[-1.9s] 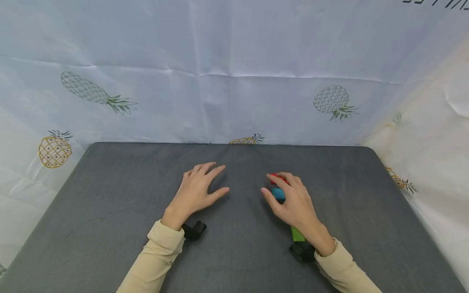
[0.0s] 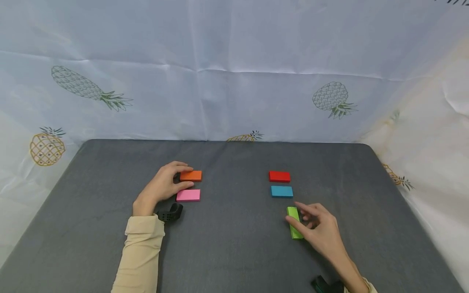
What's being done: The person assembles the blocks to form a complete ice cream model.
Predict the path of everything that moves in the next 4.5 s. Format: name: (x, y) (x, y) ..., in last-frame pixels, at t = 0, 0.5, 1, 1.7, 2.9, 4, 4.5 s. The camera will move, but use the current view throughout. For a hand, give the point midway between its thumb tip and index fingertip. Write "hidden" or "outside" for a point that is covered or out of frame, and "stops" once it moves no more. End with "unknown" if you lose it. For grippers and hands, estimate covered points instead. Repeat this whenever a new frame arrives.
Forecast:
lime green long block: (295, 222) (294, 223) (294, 223) (293, 223) (261, 221) (247, 225) (246, 225)
orange block: (191, 175) (191, 176) (191, 176) (195, 173) (229, 184) (244, 197) (243, 197)
left hand: (190, 178) (190, 178) (189, 177) (194, 176) (230, 188) (245, 201) (243, 199)
right hand: (292, 214) (293, 218) (292, 219) (291, 219) (257, 217) (242, 222) (242, 222)

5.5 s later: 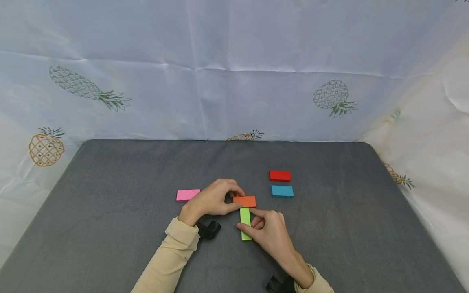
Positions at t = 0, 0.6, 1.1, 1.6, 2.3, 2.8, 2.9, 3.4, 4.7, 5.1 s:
left hand: (243, 205) (243, 206) (243, 206) (243, 206) (243, 206) (229, 195) (226, 194) (198, 189) (189, 200) (195, 196)
right hand: (242, 221) (241, 220) (245, 218) (250, 205) stops

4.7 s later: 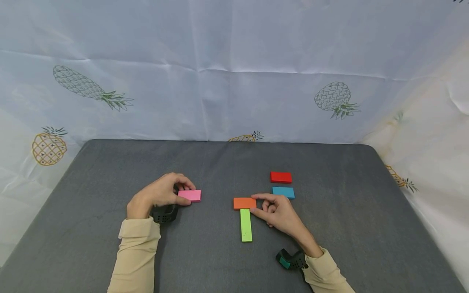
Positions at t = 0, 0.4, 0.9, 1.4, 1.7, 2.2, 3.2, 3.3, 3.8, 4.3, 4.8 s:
pink block: (190, 195) (194, 193) (211, 187) (222, 188) (224, 190) (226, 192) (227, 193) stops
left hand: (190, 200) (195, 197) (212, 190) (224, 191) (227, 193) (228, 196) (230, 197) (230, 197) (229, 197) (220, 194) (223, 196)

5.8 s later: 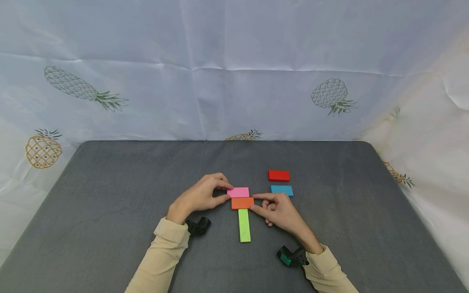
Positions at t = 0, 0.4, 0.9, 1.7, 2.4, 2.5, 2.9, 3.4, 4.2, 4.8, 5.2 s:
right hand: (250, 206) (250, 207) (251, 207) (251, 198) (250, 195) (250, 196) (251, 196) (273, 189) (283, 192) stops

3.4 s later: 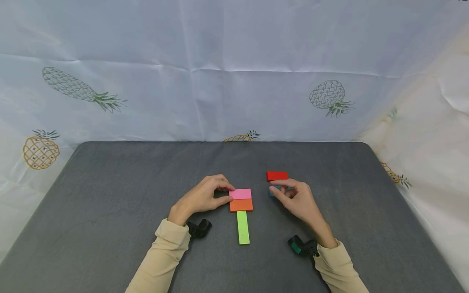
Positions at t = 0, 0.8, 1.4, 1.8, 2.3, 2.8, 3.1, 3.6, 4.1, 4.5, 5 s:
blue block: (277, 190) (277, 190) (280, 192) (280, 191) (277, 185) (266, 177) (261, 176) (258, 181) (257, 183) (256, 183) (252, 184)
right hand: (272, 190) (281, 193) (281, 195) (280, 195) (277, 189) (266, 180) (260, 179) (258, 184) (256, 186) (255, 186) (251, 187)

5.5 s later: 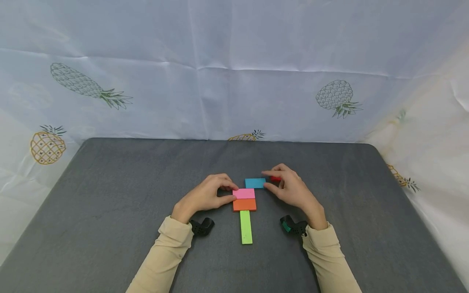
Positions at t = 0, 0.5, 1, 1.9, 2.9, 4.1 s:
blue block: (256, 183) (256, 183) (252, 183) (244, 184) stops
left hand: (237, 197) (237, 197) (238, 197) (237, 197) (236, 185) unknown
right hand: (264, 182) (264, 184) (259, 184) (250, 186) (271, 176) (284, 179)

